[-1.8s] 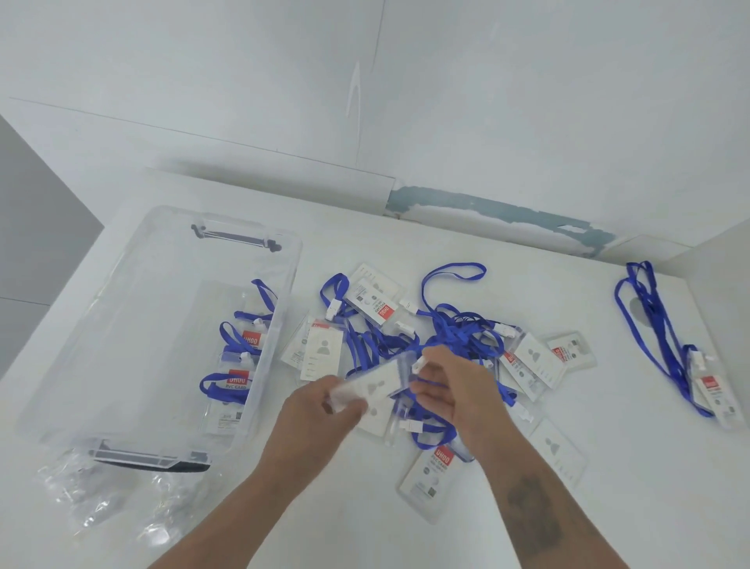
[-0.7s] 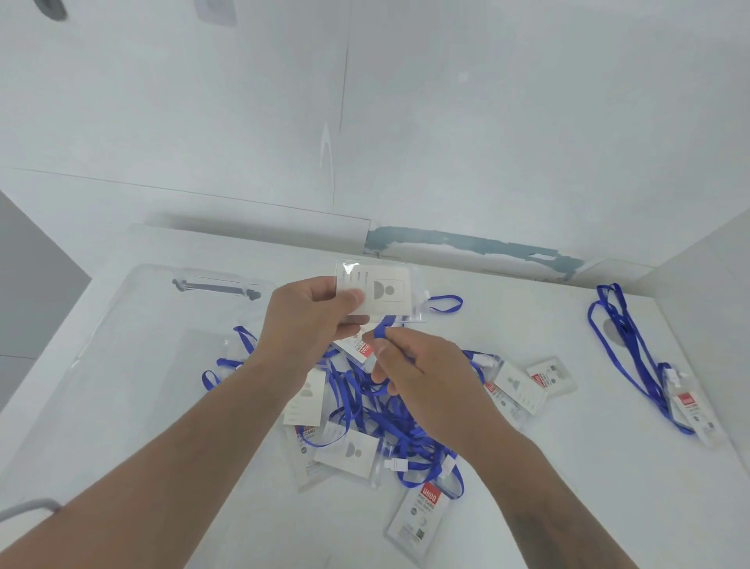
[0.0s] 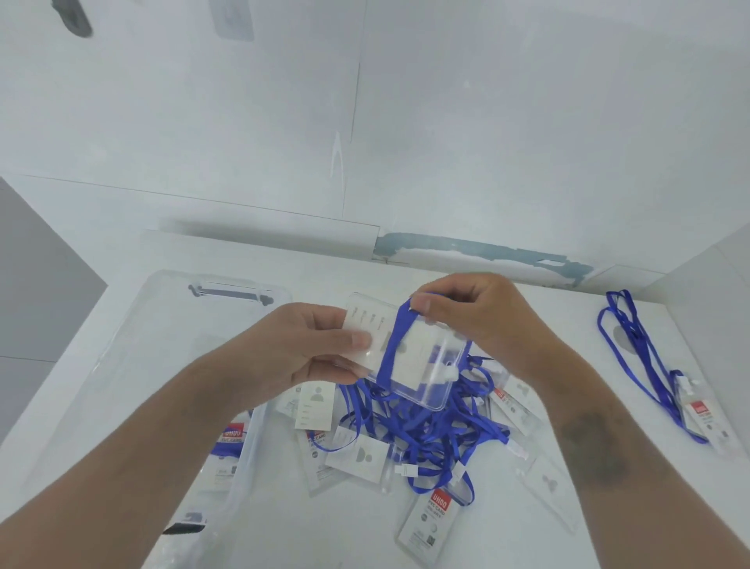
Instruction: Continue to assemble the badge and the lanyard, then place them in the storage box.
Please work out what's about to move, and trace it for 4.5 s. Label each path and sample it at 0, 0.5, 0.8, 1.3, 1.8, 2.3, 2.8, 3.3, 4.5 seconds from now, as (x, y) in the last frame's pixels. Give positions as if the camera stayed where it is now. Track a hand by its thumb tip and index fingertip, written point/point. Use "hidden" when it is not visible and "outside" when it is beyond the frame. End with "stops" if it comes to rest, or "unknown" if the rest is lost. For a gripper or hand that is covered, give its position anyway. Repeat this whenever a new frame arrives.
clear badge holder with blue lanyard: (402, 350) (347, 318) (362, 387) (293, 318) (270, 378) (229, 325) (180, 340) (188, 370) (192, 356)
left hand: (373, 343)/(386, 343) (326, 317)/(333, 317) (336, 376)/(347, 375) (273, 326)/(278, 323) (254, 375)/(268, 377) (217, 340)/(224, 335) (173, 377)/(172, 375) (185, 402)/(185, 402) (190, 375)/(192, 380)
right hand: (407, 302)/(408, 305) (359, 349)/(362, 367) (366, 317)/(369, 317) (313, 362)/(305, 365) (276, 328)/(282, 320) (252, 301)/(230, 310) (194, 311)/(195, 299) (196, 339)/(193, 337) (229, 349)/(219, 338)

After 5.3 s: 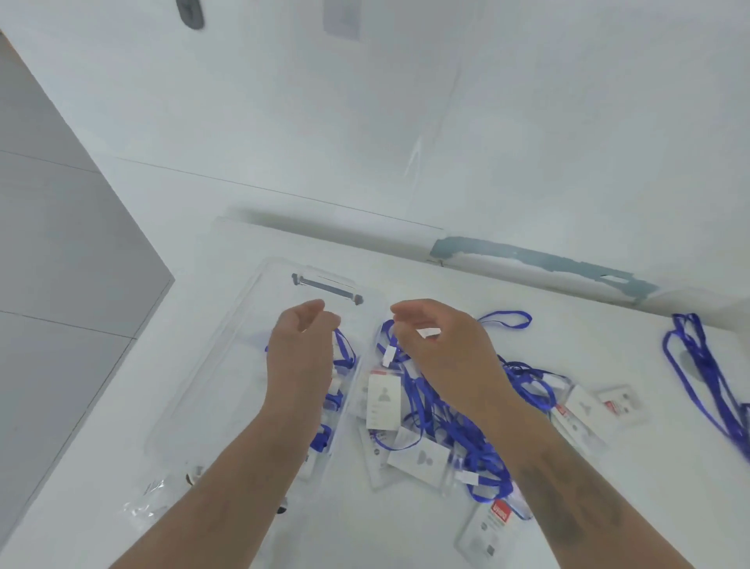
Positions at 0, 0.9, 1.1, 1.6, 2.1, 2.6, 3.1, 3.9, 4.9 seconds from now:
clear badge holder with blue lanyard: (421, 459) (426, 461) (433, 469) (485, 408) (470, 314) (486, 370) (473, 338) (469, 405) (484, 437)
left hand: (326, 314)/(325, 299) (395, 462)/(390, 441) (393, 453)/(389, 436) (475, 398)/(483, 403) (465, 323)/(468, 324) (471, 353)/(469, 363) (469, 342)/(466, 342) (461, 398)/(460, 401) (473, 432)/(478, 427)
right hand: (401, 322)/(389, 309) (439, 477)/(444, 434) (459, 468)/(453, 458) (511, 395)/(505, 396) (515, 369)/(493, 385) (516, 356)/(505, 364) (493, 374)/(489, 391) (497, 376)/(495, 375) (493, 391)/(487, 407)

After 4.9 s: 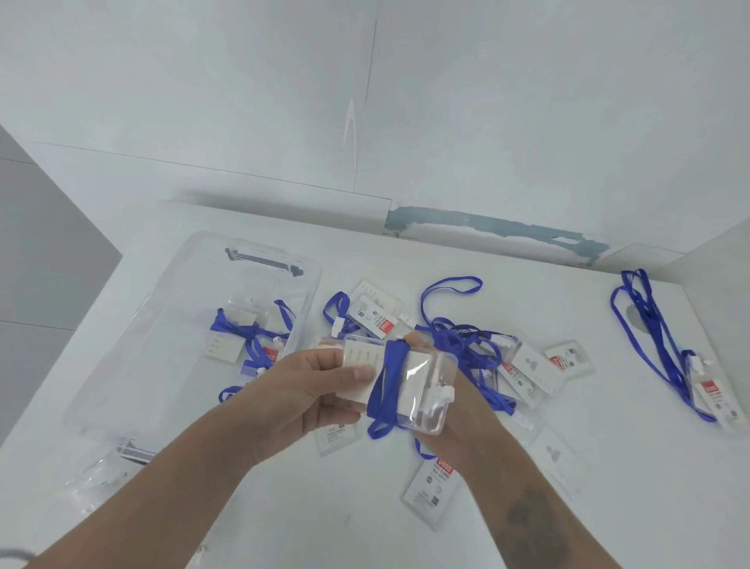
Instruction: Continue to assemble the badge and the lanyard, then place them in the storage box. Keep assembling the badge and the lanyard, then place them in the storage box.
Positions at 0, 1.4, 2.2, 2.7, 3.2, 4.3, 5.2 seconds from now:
clear badge holder with blue lanyard: (395, 384) (256, 329) (226, 355) (229, 358) (217, 355) stops
left hand: (372, 375)/(385, 373) (193, 349)/(206, 345) (201, 364)/(201, 360) unknown
right hand: (397, 338)/(389, 352) (231, 290)/(234, 277) (214, 334)/(216, 329) (214, 335)/(225, 314) (210, 322)/(217, 306) (408, 367)/(415, 340) (453, 461)/(468, 447)

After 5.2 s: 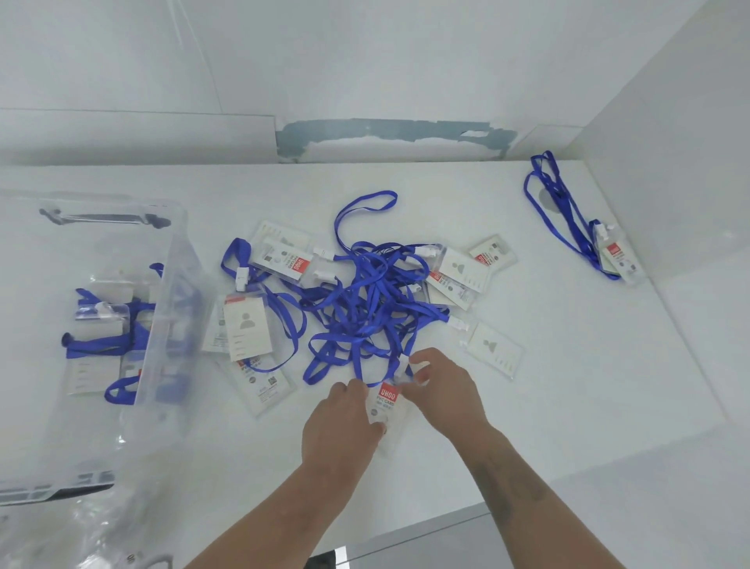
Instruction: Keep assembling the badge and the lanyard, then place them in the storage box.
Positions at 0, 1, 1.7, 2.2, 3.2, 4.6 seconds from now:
red-label badge holder with blue lanyard: (386, 413) (314, 282) (269, 265) (289, 293) (273, 289) (203, 274)
left hand: (383, 416)/(365, 385) (275, 272)/(281, 264) (249, 256)/(249, 254) (264, 276)/(270, 277) (251, 273)/(251, 272) (184, 252)/(185, 255)
right hand: (396, 382)/(409, 364) (352, 311)/(341, 269) (247, 291)/(272, 313) (307, 241)/(289, 247) (285, 239)/(285, 234) (197, 220)/(204, 212)

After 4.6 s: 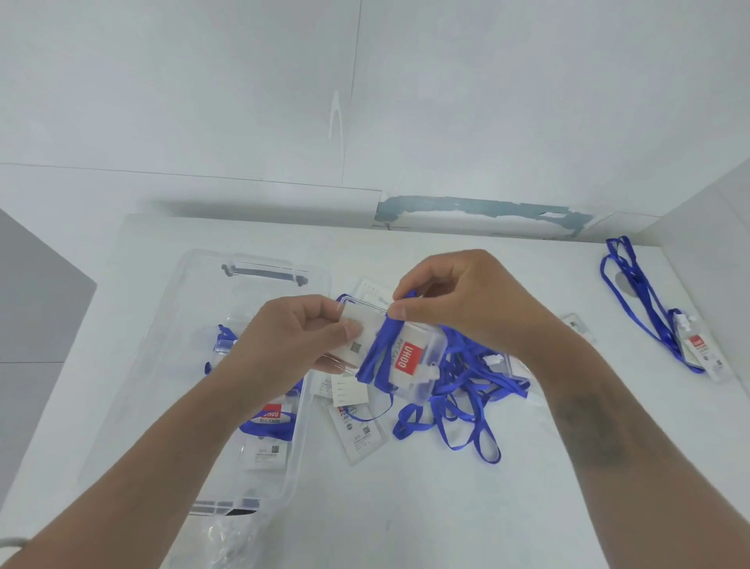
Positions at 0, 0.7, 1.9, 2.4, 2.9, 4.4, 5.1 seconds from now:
red-label badge holder with blue lanyard: (388, 351) (365, 336) (252, 391) (236, 419) (217, 422) (211, 418) (211, 418)
left hand: (359, 325)/(359, 327) (333, 333)/(335, 333) (214, 395)/(219, 399) (200, 401)/(207, 401) (196, 400)/(185, 402) (416, 380)/(422, 367) (516, 369)/(512, 355)
right hand: (388, 308)/(396, 303) (385, 307)/(363, 315) (226, 363)/(241, 360) (204, 393)/(216, 387) (216, 381)/(205, 367) (554, 340)/(544, 337) (546, 351)/(547, 324)

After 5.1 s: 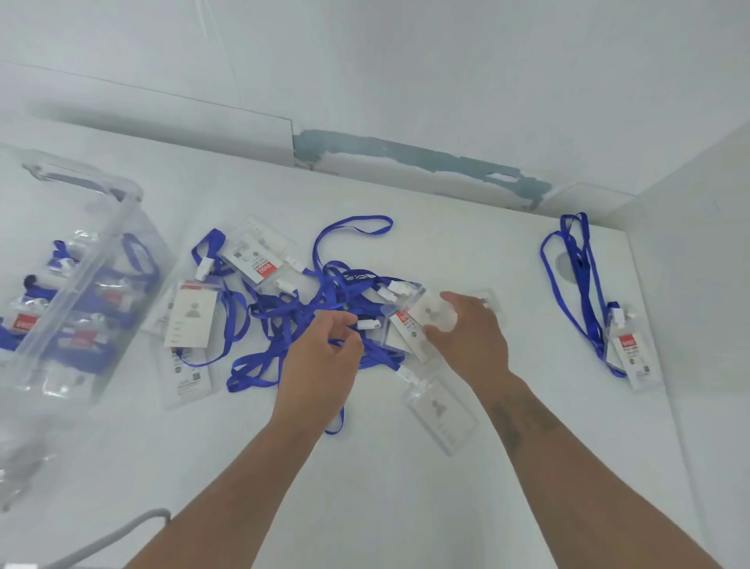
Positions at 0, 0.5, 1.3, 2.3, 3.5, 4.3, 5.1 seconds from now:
clear badge holder with blue lanyard: (431, 311) (440, 296) (396, 238) (409, 305) (390, 313) (365, 345) (330, 341)
left hand: (351, 332)/(355, 317) (405, 336)/(391, 315) (366, 233)/(381, 232) (385, 270)/(394, 279) (359, 289)/(379, 291) (347, 313)/(361, 321) (264, 332)/(294, 333)
right hand: (427, 324)/(441, 295) (425, 300)/(457, 283) (443, 290)/(406, 300) (420, 231)/(419, 248) (417, 262)/(409, 259) (375, 326)/(379, 322) (362, 302)/(328, 292)

